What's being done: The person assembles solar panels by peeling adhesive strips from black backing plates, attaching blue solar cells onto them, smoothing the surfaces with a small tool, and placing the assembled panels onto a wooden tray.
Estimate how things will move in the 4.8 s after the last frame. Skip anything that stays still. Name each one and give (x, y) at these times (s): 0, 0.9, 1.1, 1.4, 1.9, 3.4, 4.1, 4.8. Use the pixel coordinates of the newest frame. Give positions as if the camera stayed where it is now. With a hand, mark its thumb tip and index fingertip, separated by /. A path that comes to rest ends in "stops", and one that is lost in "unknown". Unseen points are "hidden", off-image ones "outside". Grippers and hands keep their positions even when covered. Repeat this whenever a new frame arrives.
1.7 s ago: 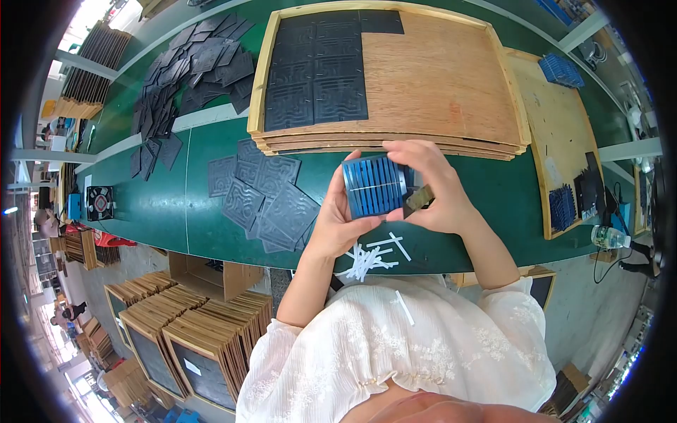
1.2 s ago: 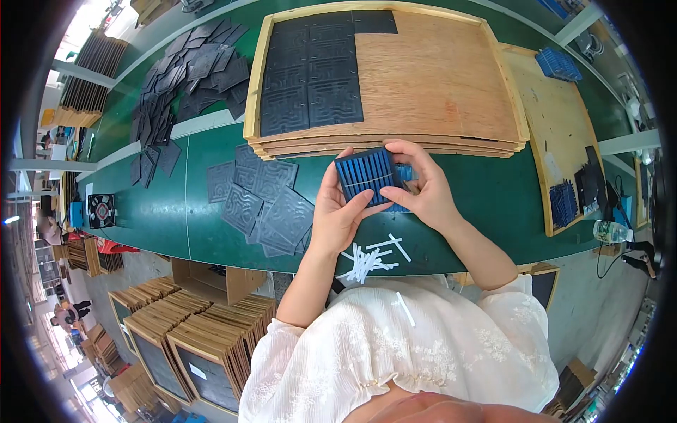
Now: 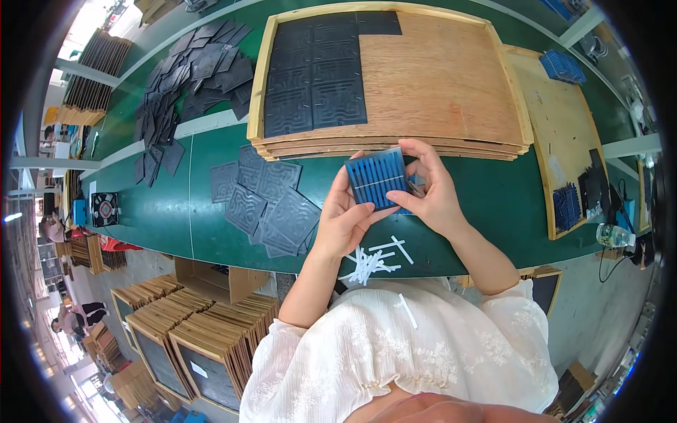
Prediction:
black backing plate: (377, 183) (378, 186) (377, 186) (381, 183) (379, 182) (385, 189) (385, 187) (390, 184)
left hand: (374, 207)/(362, 152) (366, 205)/(360, 153) (363, 202)/(360, 152) (366, 204)/(360, 151) (375, 204)/(357, 152) (372, 200)/(366, 160) (366, 197)/(357, 158) (363, 196)/(362, 197)
right hand: (389, 197)/(401, 144) (385, 203)/(403, 140) (384, 205)/(406, 136) (381, 209)/(406, 139) (384, 204)/(407, 138) (387, 194)/(402, 143) (412, 180)/(412, 152) (393, 198)/(414, 151)

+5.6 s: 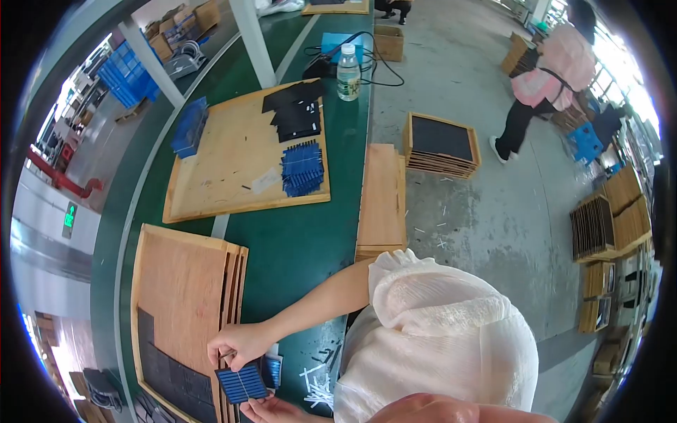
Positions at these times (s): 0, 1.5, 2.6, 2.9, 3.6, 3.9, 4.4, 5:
black backing plate: (242, 382) (220, 365) stops
left hand: (257, 398)/(251, 398) (240, 390)/(237, 375) (235, 405)/(228, 391) stops
right hand: (237, 371)/(218, 362) (250, 385)/(189, 351) (247, 381)/(190, 354) (245, 381)/(189, 354) (247, 381)/(192, 353) stops

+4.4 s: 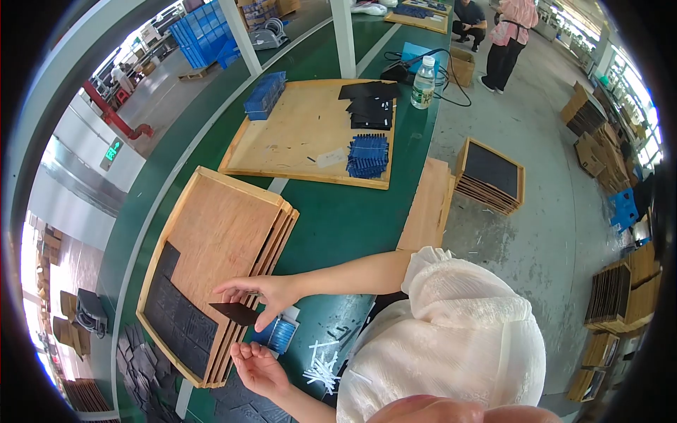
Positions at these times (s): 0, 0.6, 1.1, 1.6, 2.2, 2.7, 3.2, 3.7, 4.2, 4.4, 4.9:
black backing plate: (235, 313) (236, 310) (227, 302) (217, 278) (207, 268) (196, 260) (176, 267) stops
small olive-green scraper tool: hidden hidden hidden hidden (225, 268) (203, 260) (178, 263) (176, 264) (241, 297) (262, 291) (261, 294)
left hand: (236, 359)/(233, 344) (235, 360)/(232, 346) (234, 361)/(232, 346) (235, 363)/(232, 345) (235, 359)/(231, 345) (238, 359)/(234, 342) (239, 357)/(235, 343) (239, 356)/(237, 341) (276, 348)/(263, 338) (283, 378)/(258, 371) (277, 397)/(232, 399)
right hand: (260, 331)/(215, 292) (259, 331)/(216, 290) (251, 323)/(208, 278) (239, 298)/(198, 258) (227, 280)/(192, 254) (209, 278)/(171, 250) (183, 280)/(155, 257) (178, 280)/(152, 257) (230, 301)/(206, 294) (249, 296)/(228, 288) (248, 300)/(229, 293)

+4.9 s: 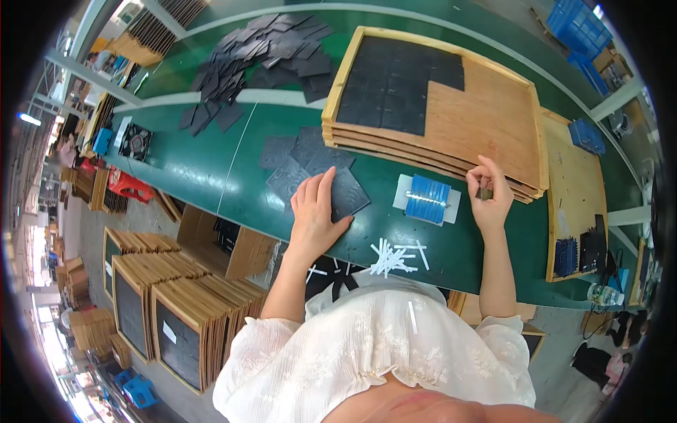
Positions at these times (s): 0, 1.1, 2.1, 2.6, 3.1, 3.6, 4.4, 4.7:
black backing plate: (341, 197) (445, 171) (433, 197) (429, 195) (427, 197) (422, 184) (404, 190) (419, 175)
white adhesive liner strip: hidden (490, 219) (484, 244) (477, 240) (474, 241) (500, 239) (500, 258) (493, 262)
left hand: (347, 218)/(333, 168) (444, 158)/(457, 141) (446, 175)/(449, 181) (437, 162)/(446, 170) (438, 163)/(444, 168) (431, 151)/(443, 163) (416, 158)/(421, 153) (428, 175)/(428, 145)
right hand: (468, 175)/(480, 157) (438, 218)/(464, 195) (466, 199)/(489, 194) (467, 203)/(489, 195) (465, 209)/(486, 199) (461, 226)/(484, 215) (438, 227)/(464, 216) (431, 236)/(457, 221)

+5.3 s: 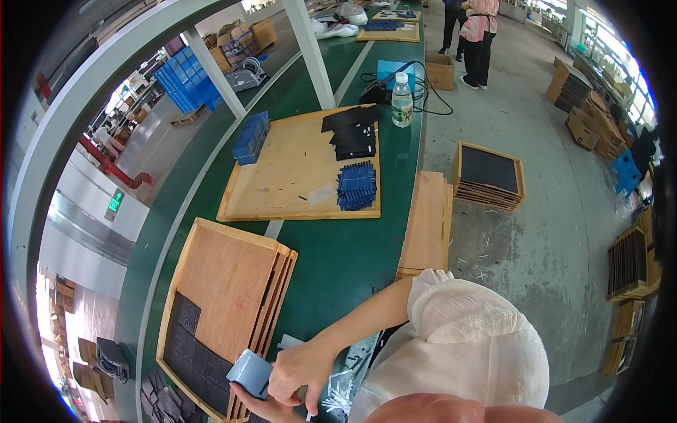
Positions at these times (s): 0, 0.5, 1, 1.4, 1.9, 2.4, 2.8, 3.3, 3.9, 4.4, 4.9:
small olive-green scraper tool: (301, 393) (344, 379) (379, 353) (371, 342) (371, 300) (486, 292) (579, 387) (529, 144) (540, 85) (505, 130) (477, 112)
white adhesive liner strip: (309, 416) hidden hidden hidden (372, 339) stops
right hand: (316, 409)/(302, 398) (357, 400)/(346, 382) (382, 368)/(375, 365) (369, 356)/(367, 348) (351, 317)/(350, 314) (459, 318)/(401, 245) outside (295, 176)/(302, 132) (290, 194)/(295, 155) (281, 193)/(284, 154) (266, 203)/(266, 162)

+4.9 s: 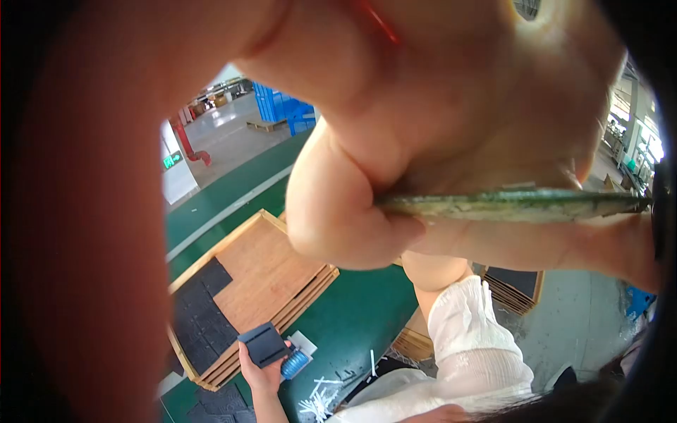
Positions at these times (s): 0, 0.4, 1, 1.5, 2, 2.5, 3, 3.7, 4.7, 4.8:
black backing plate: (263, 345) (264, 345) (260, 344) (258, 343) (242, 344) (236, 354) stops
small olive-green scraper tool: (513, 205) (513, 208) (410, 192) (266, 314) (305, 352) (298, 360) stops
left hand: (236, 341)/(264, 330) (236, 341)/(262, 329) (233, 341)/(258, 327) (231, 343)/(247, 324) (237, 347)/(229, 324) (257, 364)/(219, 339) stops
right hand: (341, 220)/(351, 191) (333, 219)/(341, 187) (269, 243)/(255, 185) (262, 334)/(226, 276) (297, 365)/(280, 348) (294, 370)/(273, 351) (296, 370)/(270, 352) stops

